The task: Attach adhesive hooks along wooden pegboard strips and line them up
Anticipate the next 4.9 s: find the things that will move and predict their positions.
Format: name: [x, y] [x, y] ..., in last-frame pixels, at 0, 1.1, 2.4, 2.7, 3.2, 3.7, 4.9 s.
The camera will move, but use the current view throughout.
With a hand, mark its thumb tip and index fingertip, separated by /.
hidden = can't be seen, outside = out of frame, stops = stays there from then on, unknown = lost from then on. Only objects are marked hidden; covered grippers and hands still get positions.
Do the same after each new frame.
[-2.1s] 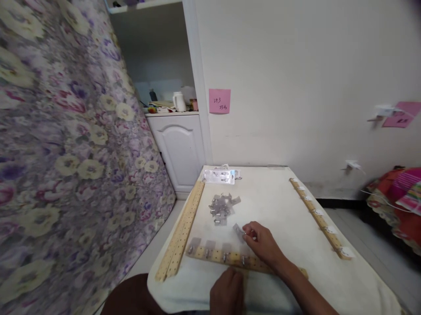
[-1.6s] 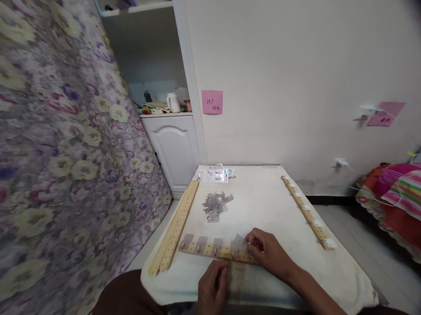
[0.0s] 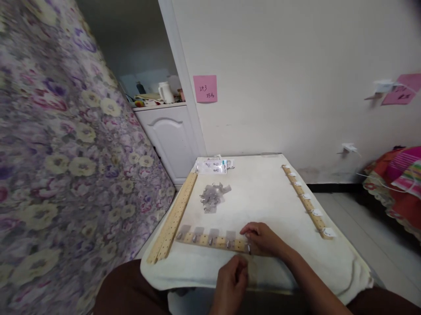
left hand: [246, 270]/[248, 273] [240, 275]/[248, 252] [241, 275]/[247, 251] [241, 276]/[248, 251] [240, 274]/[248, 252] [239, 273]/[247, 251] [203, 210]/[206, 212]
right hand: [250, 236]/[242, 235] [249, 234]/[243, 234] [250, 240]/[243, 234] [248, 242]/[243, 234] [248, 242]/[244, 233] [252, 231]/[248, 229] [260, 227]/[257, 227]

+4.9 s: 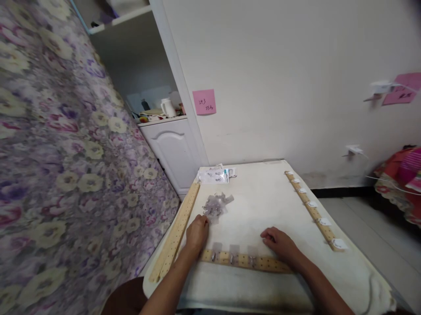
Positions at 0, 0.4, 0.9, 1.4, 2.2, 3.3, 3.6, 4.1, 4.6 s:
clear adhesive hook: [210, 217] [225, 229] [262, 249] [278, 258] [278, 259] [275, 258] stops
left hand: [206, 223]/[209, 225] [223, 231]/[223, 235] [262, 263]/[261, 268] [277, 302]/[284, 301] [271, 295]/[278, 277] [271, 297]/[276, 271] stops
right hand: [266, 240]/[263, 239] [258, 239]/[255, 230] [264, 242]/[263, 242] [279, 253]/[278, 254] [275, 250]/[275, 252] [273, 251]/[271, 251] [273, 250]/[272, 250] [273, 250]/[272, 250] [275, 258]/[271, 250]

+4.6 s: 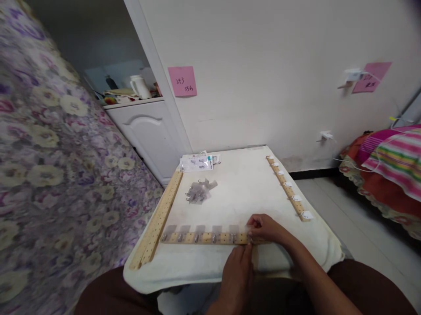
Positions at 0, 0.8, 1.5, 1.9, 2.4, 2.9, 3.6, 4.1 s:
right hand: [252, 235]/[250, 229] [251, 236]/[248, 229] [259, 228]/[258, 227] [259, 229]/[259, 230] [252, 231]/[251, 226] [253, 232]/[252, 228] [252, 235]/[250, 224] [261, 243]/[261, 232]

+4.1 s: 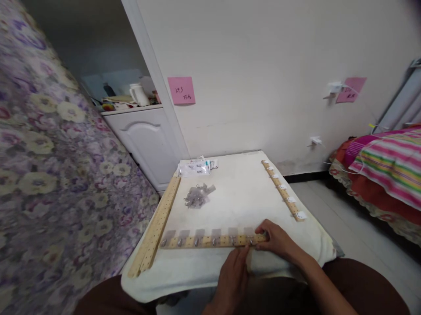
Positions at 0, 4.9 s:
wooden pegboard strip with clear hooks: [214, 242] [257, 191]
left hand: [244, 267]/[250, 248] [191, 270]/[198, 262]
right hand: [260, 244]/[259, 233] [272, 224]/[276, 222]

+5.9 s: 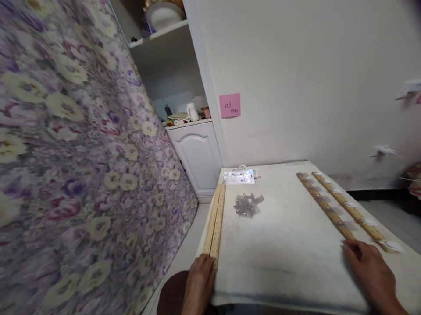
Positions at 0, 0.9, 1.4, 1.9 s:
bare wooden pegboard strip: [219, 222] [226, 224] [227, 222] [230, 213]
left hand: [215, 267]/[218, 264] [226, 272]/[224, 259] stops
right hand: [347, 246]/[347, 244] [288, 246]/[284, 240] [227, 242]/[229, 222] [250, 247]/[243, 230]

